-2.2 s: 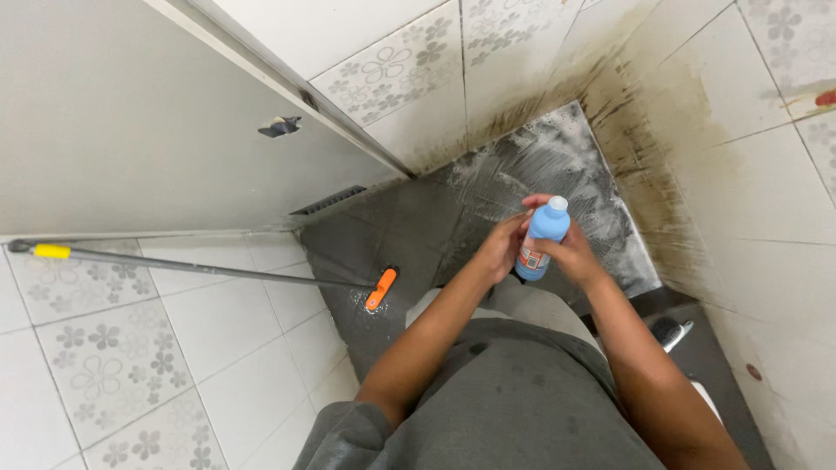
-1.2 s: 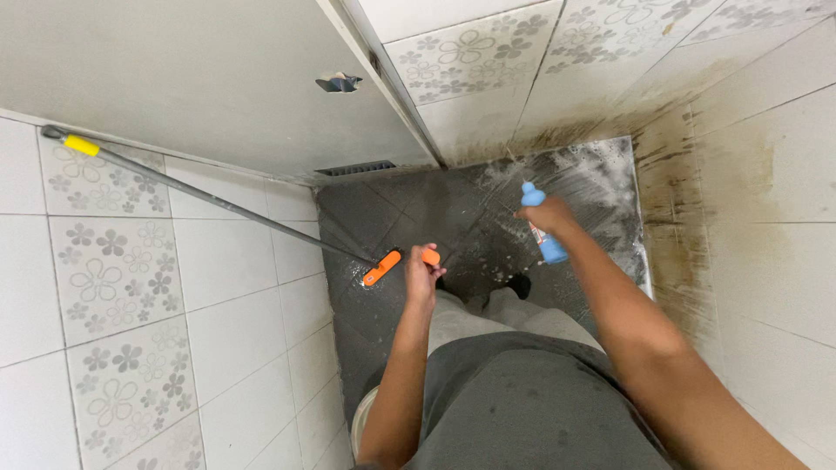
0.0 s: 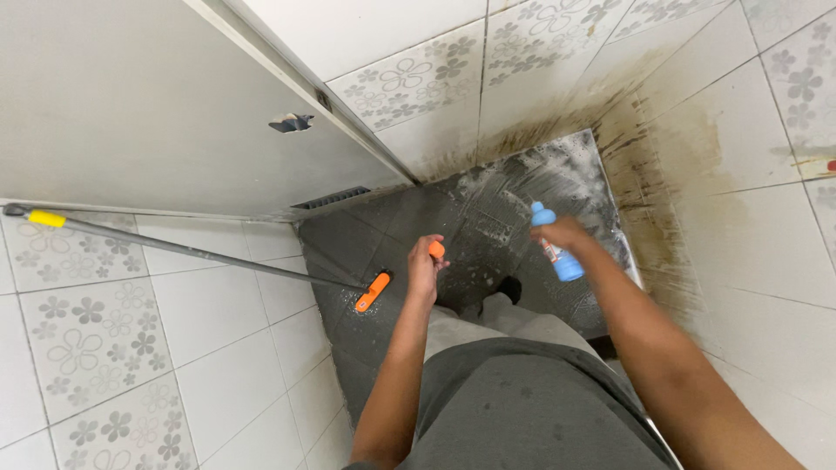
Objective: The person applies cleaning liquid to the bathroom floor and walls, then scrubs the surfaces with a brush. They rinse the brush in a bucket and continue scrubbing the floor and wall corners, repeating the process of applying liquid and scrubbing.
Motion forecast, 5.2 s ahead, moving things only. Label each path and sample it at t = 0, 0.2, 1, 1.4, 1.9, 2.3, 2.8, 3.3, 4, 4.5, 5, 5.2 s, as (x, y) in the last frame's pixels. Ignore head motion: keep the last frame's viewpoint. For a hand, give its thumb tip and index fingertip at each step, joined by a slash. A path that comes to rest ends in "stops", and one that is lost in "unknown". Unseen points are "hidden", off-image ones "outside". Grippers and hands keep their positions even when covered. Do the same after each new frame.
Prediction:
blue cleaner bottle: (555, 244) (526, 249) (598, 229) (656, 197) (669, 193) (708, 167) (710, 189) (732, 207) (739, 278) (751, 306) (731, 267) (730, 247)
orange bottle cap: (436, 249) (428, 250) (452, 236) (509, 199) (546, 181) (558, 173) (580, 160) (593, 155) (646, 172) (672, 184) (653, 184) (636, 182)
left hand: (427, 238)/(441, 239) (418, 239)/(433, 239) (441, 225)/(456, 227) (501, 186)/(514, 190) (539, 168)/(552, 171) (552, 159)/(565, 163) (577, 145)/(588, 154) (592, 141)/(602, 150) (648, 157)/(652, 169) (678, 168)/(676, 180) (660, 169)/(658, 180) (643, 166)/(640, 176)
right hand: (533, 236)/(543, 241) (507, 242)/(518, 240) (586, 191)/(585, 215) (639, 178)/(643, 183) (652, 173)/(657, 178) (697, 145)/(700, 152) (702, 165)/(708, 171) (728, 183)/(729, 191) (744, 250)/(744, 258) (757, 281)/(755, 290) (735, 241)/(731, 250) (731, 221)/(726, 229)

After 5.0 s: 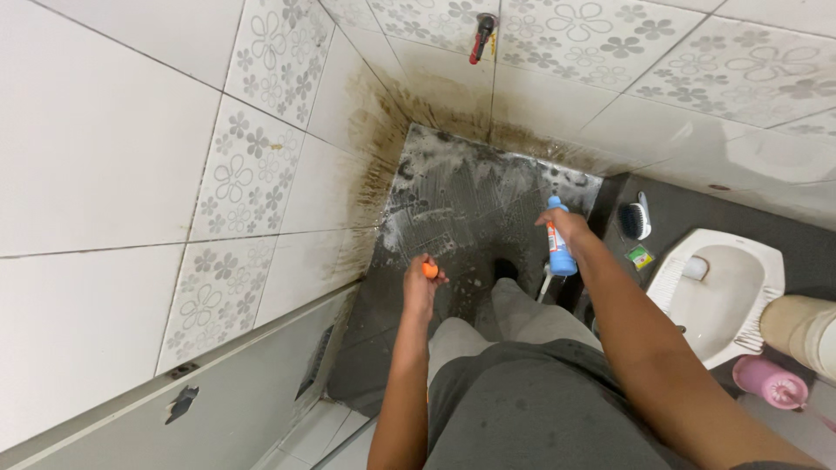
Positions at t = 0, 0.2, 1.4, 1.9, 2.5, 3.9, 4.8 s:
blue cleaner bottle: (559, 239) (539, 232) (520, 195) (576, 245) (538, 315) (443, 389) (441, 426)
orange bottle cap: (430, 270) (420, 279) (406, 288) (420, 264) (387, 325) (418, 355) (399, 376)
left hand: (423, 257)/(431, 263) (411, 265)/(419, 271) (397, 274)/(403, 279) (411, 250)/(423, 259) (382, 313)/(385, 324) (412, 362)/(420, 341) (415, 386)/(406, 373)
right hand: (540, 220)/(547, 224) (517, 216)/(524, 219) (495, 188)/(501, 188) (556, 222)/(563, 227) (523, 291)/(529, 296) (419, 398)/(433, 373) (400, 410)/(422, 376)

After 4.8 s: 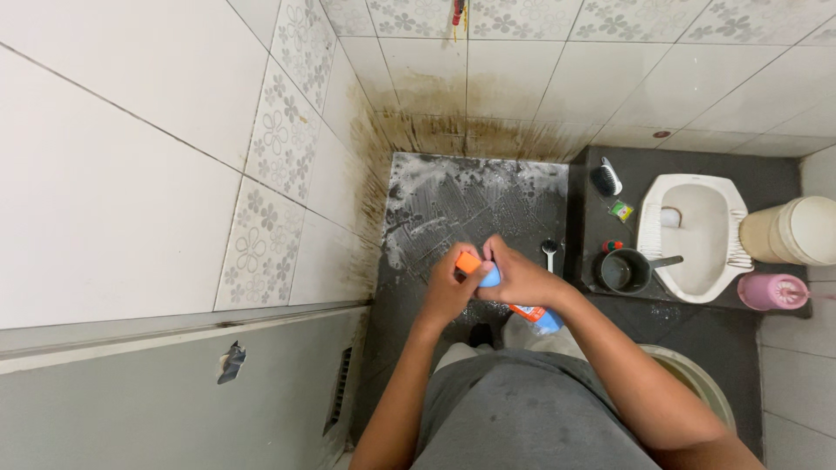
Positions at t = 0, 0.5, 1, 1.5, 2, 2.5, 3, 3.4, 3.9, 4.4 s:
blue cleaner bottle: (520, 299) (487, 259) (496, 267) (485, 270) (502, 272) (507, 262) (538, 255) (565, 255) (585, 293) (664, 275)
orange bottle cap: (468, 262) (421, 255) (439, 260) (423, 258) (441, 256) (445, 254) (479, 242) (520, 236) (597, 251) (672, 267)
left hand: (486, 264)/(474, 259) (437, 244)/(437, 250) (456, 253)/(453, 251) (433, 249)/(439, 251) (457, 243)/(457, 249) (462, 234)/(455, 253) (493, 222)/(492, 241) (546, 216)/(534, 233) (601, 241)/(581, 248) (617, 240)/(609, 233)
right hand: (477, 295)/(489, 259) (509, 278)/(512, 248) (536, 251)/(524, 274) (529, 266)/(526, 296) (549, 265)/(535, 290) (542, 270)/(542, 261) (571, 269)/(574, 252) (597, 260)/(606, 248) (573, 310)/(577, 292) (662, 262)/(692, 247)

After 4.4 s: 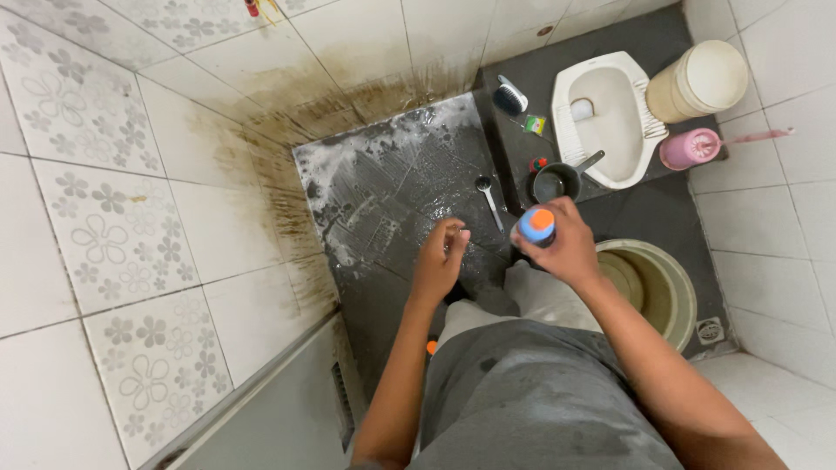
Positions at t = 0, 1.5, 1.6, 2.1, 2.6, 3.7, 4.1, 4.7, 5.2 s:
blue cleaner bottle: (537, 230) (495, 192) stops
orange bottle cap: (541, 219) (520, 192) (520, 192) (520, 192) (520, 192) (520, 192) (520, 192) (520, 192) hidden
white scrub brush with dark bristles: (490, 201) (490, 201) (490, 201) (474, 220) (404, 255) (294, 328) (288, 326) (271, 335) (283, 353)
left hand: (467, 234)/(462, 224) (455, 246)/(452, 249) (455, 248)/(452, 250) (449, 260)/(450, 260) (415, 253)/(405, 257) (336, 370)/(324, 373) (345, 368)/(333, 369) stops
right hand: (516, 236)/(535, 212) (486, 224)/(487, 217) (483, 239)/(486, 231) (484, 226)/(487, 224) (439, 270)/(434, 261) (315, 312)/(314, 317) (307, 311)/(306, 315) (287, 313)/(287, 319) (309, 331)/(309, 334)

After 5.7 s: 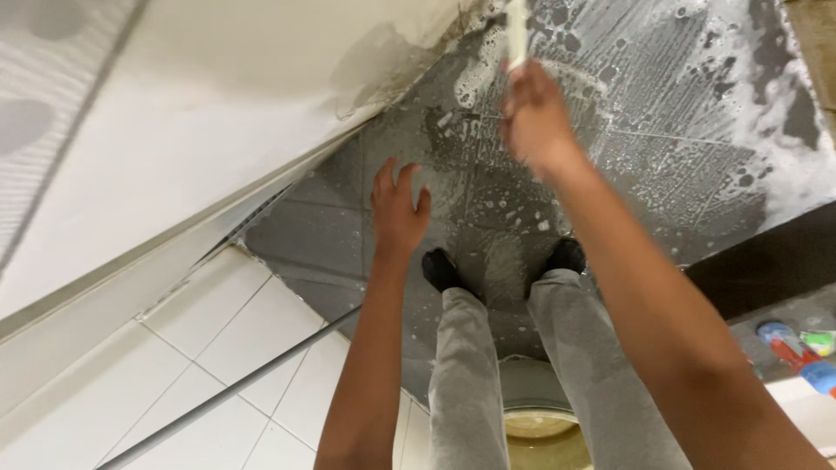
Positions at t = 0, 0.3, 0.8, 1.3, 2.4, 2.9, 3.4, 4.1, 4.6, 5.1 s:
white scrub brush with dark bristles: (517, 33) (527, 26) (527, 29) (487, 58) (443, 94) (424, 106) (466, 48) (444, 39) outside outside
left hand: (424, 187)/(415, 166) (427, 192)/(417, 171) (420, 198)/(412, 176) (417, 194)/(409, 173) (414, 190)/(404, 170) (415, 188)/(405, 166) (374, 149)/(362, 120) outside outside outside
right hand: (515, 79)/(500, 73) (520, 48)/(508, 44) (520, 45)/(531, 18) (480, 72)/(476, 73) (446, 131)/(447, 118) (429, 142)/(434, 118) (457, 66)/(453, 61) (435, 61)/(433, 54) (477, 22)/(473, 19) outside

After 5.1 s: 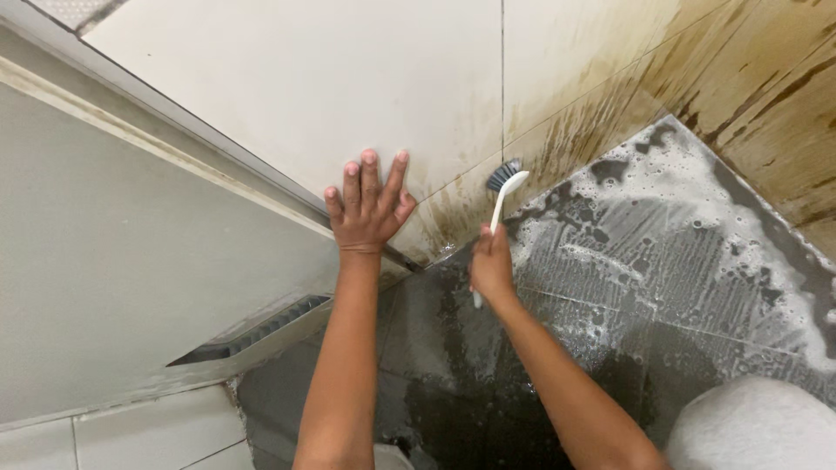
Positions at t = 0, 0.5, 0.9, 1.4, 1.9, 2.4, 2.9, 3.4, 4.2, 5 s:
white scrub brush with dark bristles: (498, 214) (511, 201) (542, 181) (540, 186) (537, 188) (532, 192) (517, 204) (500, 224) (521, 216) (527, 207)
right hand: (491, 229)/(487, 228) (501, 215)/(500, 211) (530, 198)/(524, 195) (532, 200)/(526, 204) (534, 202)/(535, 210) (528, 208)/(533, 213) (510, 220)/(514, 227) (497, 233)/(499, 237) (511, 223)/(514, 229) (517, 215)/(518, 222)

